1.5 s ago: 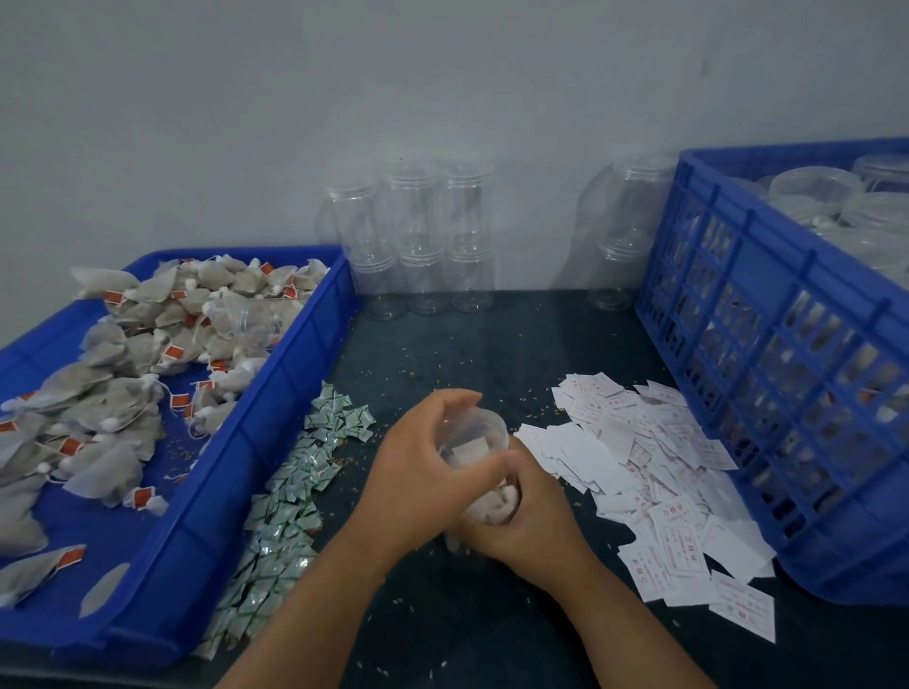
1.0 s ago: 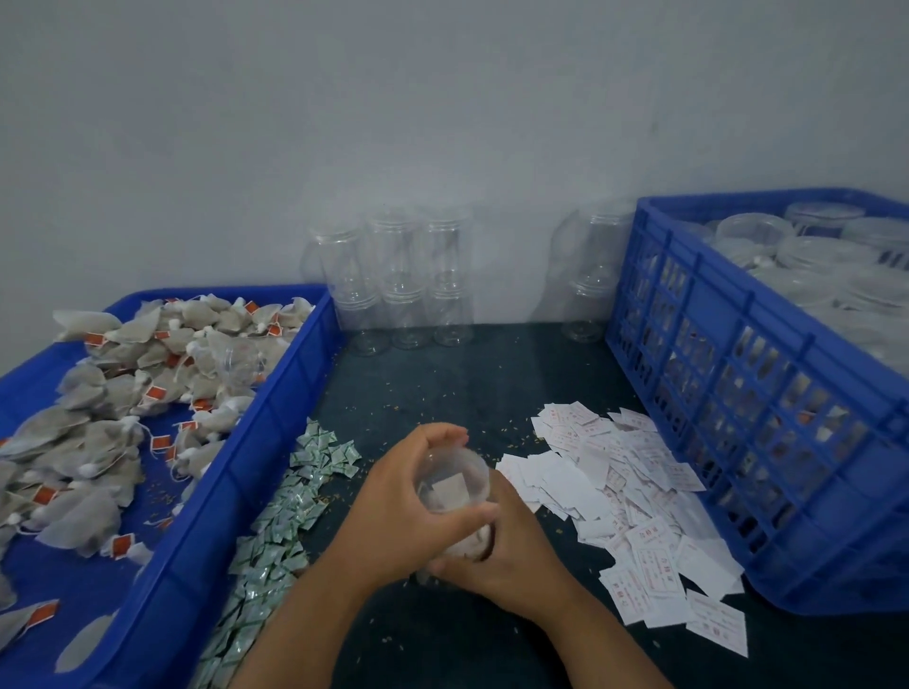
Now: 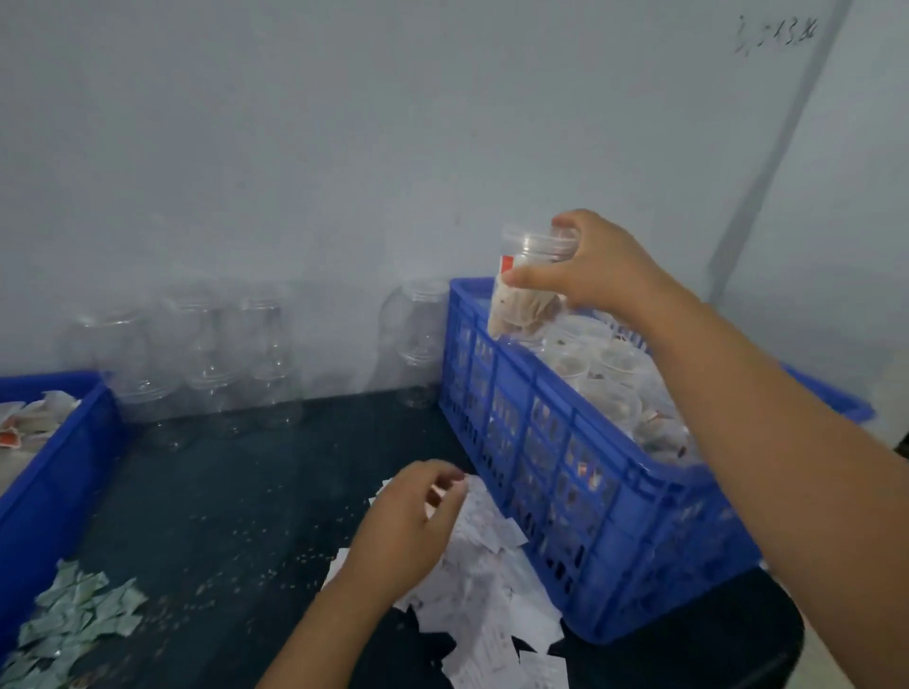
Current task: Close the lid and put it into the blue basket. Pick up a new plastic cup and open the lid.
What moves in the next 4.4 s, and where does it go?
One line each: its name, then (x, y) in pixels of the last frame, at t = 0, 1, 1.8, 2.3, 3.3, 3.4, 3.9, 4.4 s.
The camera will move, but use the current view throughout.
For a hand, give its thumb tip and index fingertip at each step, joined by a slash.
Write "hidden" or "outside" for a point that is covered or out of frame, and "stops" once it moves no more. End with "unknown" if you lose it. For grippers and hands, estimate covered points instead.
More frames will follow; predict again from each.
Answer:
clear plastic jar with tea bags: (528, 287) (538, 287) (544, 312) stops
translucent round lid: (540, 239) (543, 262) (546, 297) stops
clear plastic jar: (263, 337) (263, 337) (263, 337) (263, 337) (277, 323) (279, 355) (304, 570) (273, 623)
translucent round lid: (259, 297) (259, 297) (259, 297) (259, 297) (278, 286) (279, 318) (296, 524) (229, 585)
left hand: (462, 484)/(465, 487) (548, 456)/(587, 394) (548, 453)/(575, 385) (278, 549)/(262, 582) (251, 555)/(214, 610) (233, 549)/(209, 610) (194, 503)/(242, 525) (279, 568)/(255, 533)
right hand: (501, 269)/(549, 214) (523, 283)/(549, 246) (436, 248)/(443, 259) (278, 532)/(269, 537) (241, 345)/(296, 319) (230, 388)/(297, 352) (256, 663)/(314, 532) outside/(262, 577)

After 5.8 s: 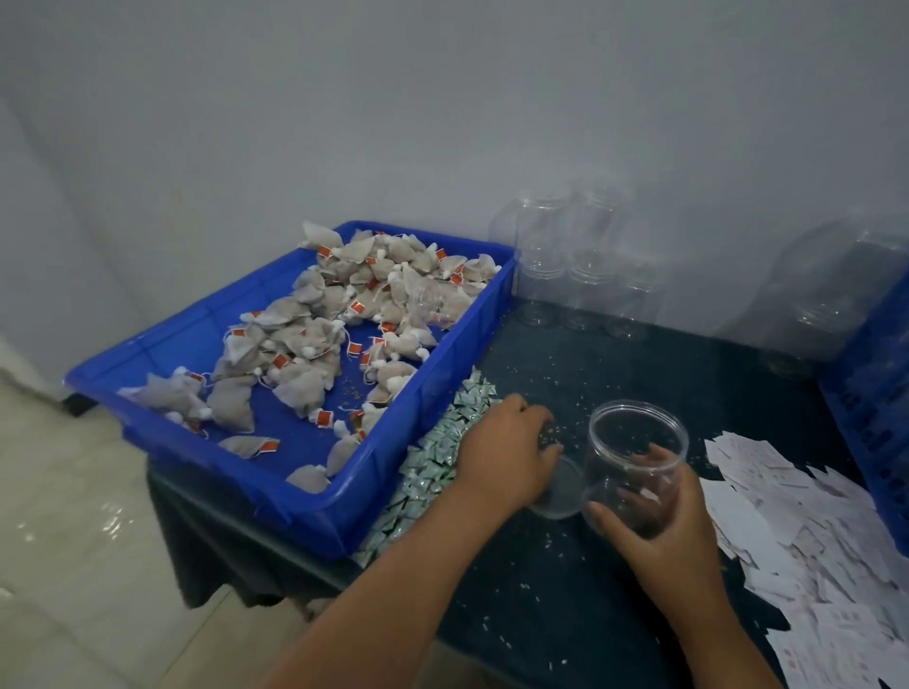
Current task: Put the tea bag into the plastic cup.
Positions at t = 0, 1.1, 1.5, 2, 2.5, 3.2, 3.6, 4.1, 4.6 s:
clear plastic jar: (632, 469) (615, 470) (611, 471) (613, 476) (613, 467) (609, 468) (614, 469) (612, 467) (604, 472)
bunch of tea bags with red tags: hidden (397, 332) (487, 312) (612, 407) (599, 414) (612, 431) (629, 460) (616, 489) (607, 497)
left hand: (561, 444)/(549, 414) (387, 306)/(383, 321) (484, 281)/(469, 308) (600, 361)/(600, 377) (631, 385)/(608, 381) (619, 392)/(613, 378) (655, 411)/(630, 407) (622, 422)/(609, 418) (411, 354)/(417, 343)
right hand: (579, 519)/(635, 447) (577, 525)/(615, 450) (574, 519)/(607, 458) (577, 517)/(621, 452) (579, 511)/(620, 453) (580, 511)/(619, 455) (582, 510)/(624, 453) (580, 508)/(624, 452) (573, 523)/(612, 459)

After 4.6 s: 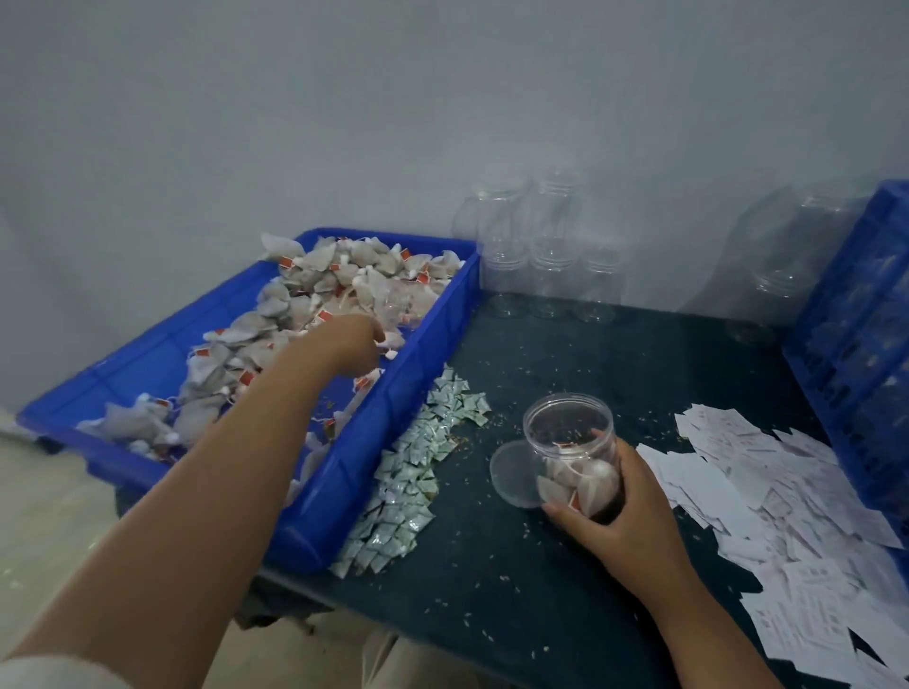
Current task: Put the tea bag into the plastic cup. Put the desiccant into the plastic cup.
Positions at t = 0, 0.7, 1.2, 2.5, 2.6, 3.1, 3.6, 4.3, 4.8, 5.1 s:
clear plastic jar: (572, 457) (576, 451) (580, 457) (600, 449) (602, 447) (613, 439) (765, 422) (706, 424) (650, 437) (637, 439)
bunch of tea bags with red tags: (577, 482) (578, 474) (588, 483) (600, 476) (603, 474) (616, 468) (751, 456) (698, 455) (658, 471) (647, 474)
bunch of tea bags with red tags: hidden (369, 296) (569, 435) (597, 430) (602, 423) (607, 412) (768, 396) (700, 394) (641, 405) (627, 405)
white paper slip with red print: hidden hidden hidden hidden hidden hidden (651, 470) (593, 397) (649, 445) (633, 446)
left hand: (375, 359)/(382, 347) (392, 294)/(379, 307) (590, 415)/(587, 413) (602, 402)/(605, 404) (589, 393)/(604, 373) (577, 375)/(601, 370) (650, 491)/(631, 460) (587, 394)/(590, 399) (651, 417)/(643, 436) (556, 375)/(554, 375)
right hand: (543, 511)/(580, 443) (539, 506)/(575, 440) (548, 503)/(584, 444) (562, 483)/(605, 429) (563, 480)/(609, 428) (573, 474)/(628, 422) (699, 429)/(788, 424) (654, 443)/(713, 412) (611, 462)/(658, 416) (601, 474)/(649, 417)

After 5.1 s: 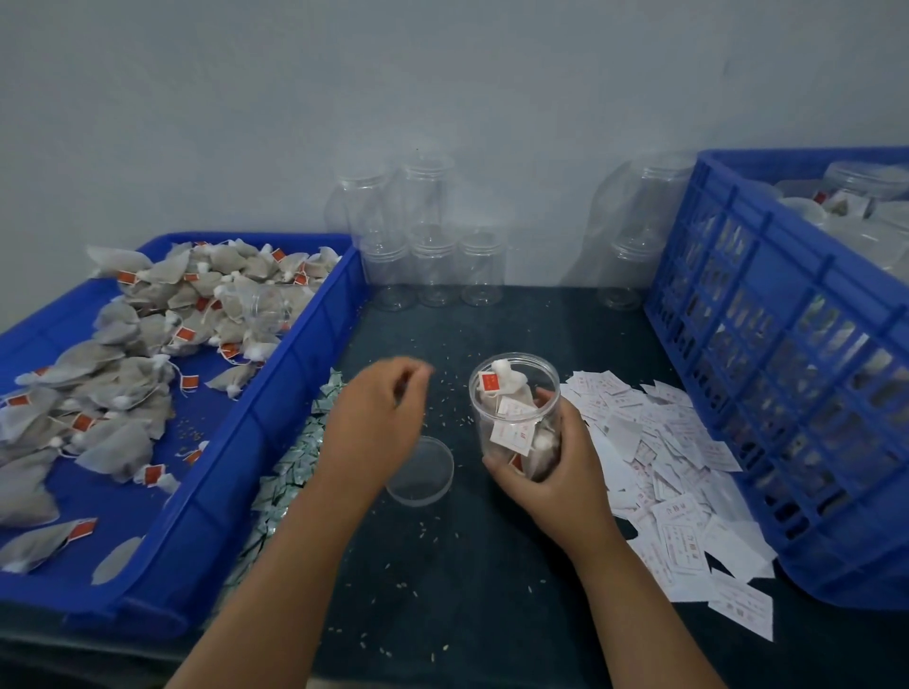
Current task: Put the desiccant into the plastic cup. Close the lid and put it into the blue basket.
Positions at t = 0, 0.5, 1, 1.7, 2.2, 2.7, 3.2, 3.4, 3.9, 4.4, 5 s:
clear plastic jar: (517, 418) (513, 423) (491, 451) (495, 482) (499, 466) (494, 458) (492, 457) (488, 468) (474, 478) (568, 451) outside
translucent round lid: (419, 470) (420, 441) (471, 409) (490, 425) (494, 405) (482, 401) (488, 401) (484, 408) (475, 420) (577, 400) outside
bunch of tea bags with red tags: (528, 450) (523, 455) (504, 477) (503, 502) (510, 481) (503, 478) (507, 479) (503, 483) (489, 498) (556, 487) outside
bunch of tea bags with red tags: (504, 386) (500, 390) (480, 425) hidden hidden hidden (485, 415) (481, 419) (470, 429) (573, 419) outside
white paper slip with red print: (514, 425) (511, 431) (502, 457) (490, 496) (487, 487) (485, 481) (484, 475) (481, 475) (467, 491) (705, 355) outside
left hand: (429, 367)/(432, 367) (431, 426)/(416, 406) (524, 443)/(515, 371) (538, 437)/(533, 423) (544, 403)/(521, 405) (527, 393)/(506, 374) (542, 406)/(519, 371) (519, 411)/(515, 373) (519, 431)/(503, 368) (544, 328)/(586, 317) (884, 371)/outside
right hand: (486, 459)/(526, 395) (482, 464)/(518, 396) (461, 489)/(492, 416) (474, 495)/(479, 429) (464, 491)/(482, 426) (451, 481)/(476, 415) (457, 489)/(485, 412) (461, 493)/(471, 436) (440, 496)/(458, 426) (542, 473)/(581, 338) outside

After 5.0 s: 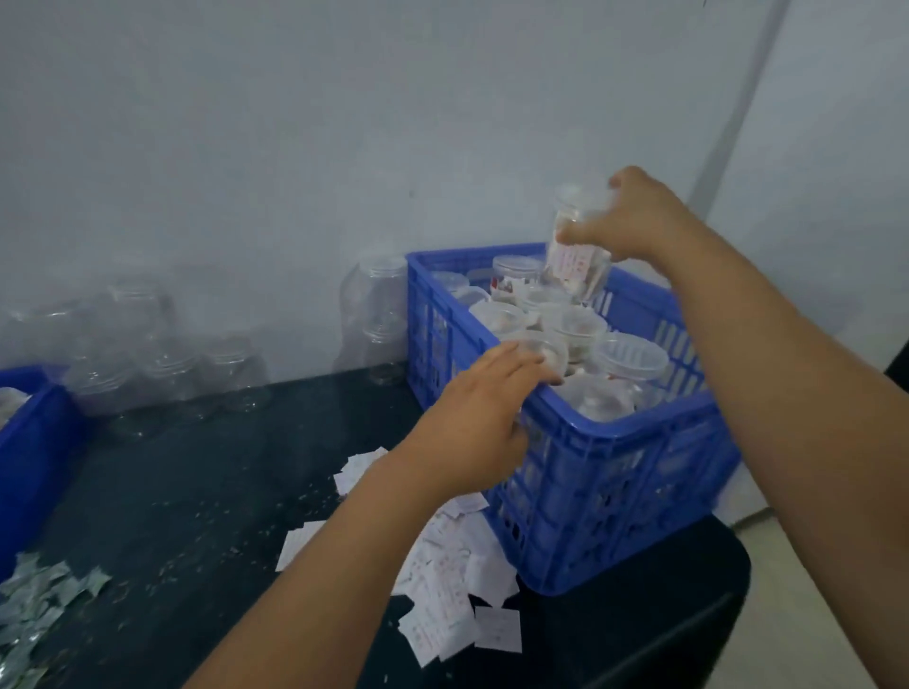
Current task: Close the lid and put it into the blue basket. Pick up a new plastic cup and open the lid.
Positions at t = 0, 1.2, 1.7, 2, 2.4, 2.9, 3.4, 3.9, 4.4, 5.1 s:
clear plastic jar: (575, 244) (568, 289) (568, 289) hidden hidden hidden hidden hidden hidden hidden
translucent round lid: (585, 199) (570, 276) (570, 276) hidden hidden hidden hidden hidden hidden hidden
clear plastic jar: (236, 375) (236, 375) (236, 375) (236, 375) (236, 375) (240, 387) (235, 518) (248, 574) (249, 586) (240, 599)
translucent round lid: (229, 348) (229, 348) (229, 348) (229, 348) (229, 348) (235, 355) (239, 472) (239, 539) (204, 563) (196, 598)
left hand: (510, 417)/(560, 372) (515, 431)/(557, 379) (328, 486)/(331, 502) (220, 544)/(189, 604) (214, 544)/(184, 599) (219, 544)/(193, 590) (198, 545)/(191, 584) (231, 527)/(228, 464) (257, 537)/(199, 550) (247, 624)/(237, 532)
right hand: (555, 233)/(609, 188) (505, 245)/(520, 245) (293, 473)/(288, 469) (260, 499)/(273, 460) (216, 382)/(281, 344) (207, 392)/(258, 367) (200, 541)/(252, 466) (204, 614)/(254, 519) (194, 656)/(230, 552) (189, 672)/(220, 559)

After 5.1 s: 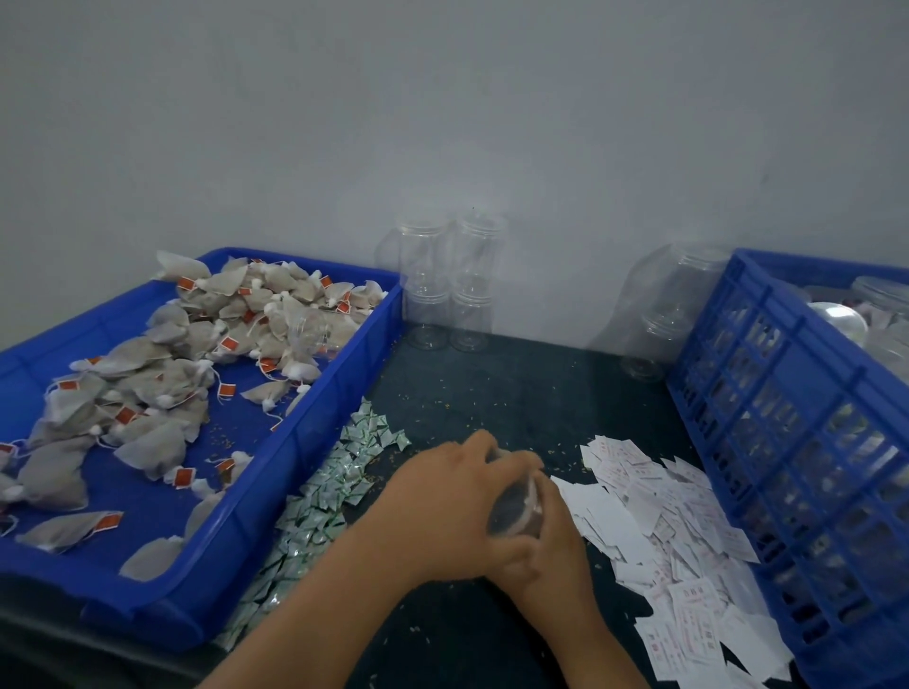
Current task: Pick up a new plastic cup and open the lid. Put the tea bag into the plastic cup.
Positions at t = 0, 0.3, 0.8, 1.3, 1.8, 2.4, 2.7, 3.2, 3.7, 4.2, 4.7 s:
clear plastic jar: (517, 514) (497, 514) (478, 518) (493, 504) (521, 488) (515, 504) (511, 508) (508, 504) (505, 503) (498, 505) (497, 505)
translucent round lid: (508, 497) (481, 475) (444, 515) (469, 471) (439, 504) (429, 517) stops
bunch of tea bags with red tags: hidden hidden hidden hidden hidden hidden hidden (312, 383) (278, 383) (346, 359) (473, 423)
left hand: (541, 541)/(539, 459) (518, 470)/(468, 456) (493, 444)/(451, 488) (500, 477)/(471, 447) (433, 499)/(438, 467) (421, 363)/(404, 364) (286, 361)/(284, 350) (310, 394)/(308, 391) (289, 362)/(271, 377) (343, 308)/(357, 323) (469, 379)/(481, 387)
right hand: (472, 548)/(506, 473) (454, 545)/(500, 474) (451, 528)/(497, 471) (465, 510)/(517, 457) (480, 532)/(537, 460) (473, 544)/(518, 471) (472, 552)/(506, 476) (466, 555)/(502, 475) (470, 541)/(505, 472) (467, 547)/(503, 470) (460, 541)/(497, 471)

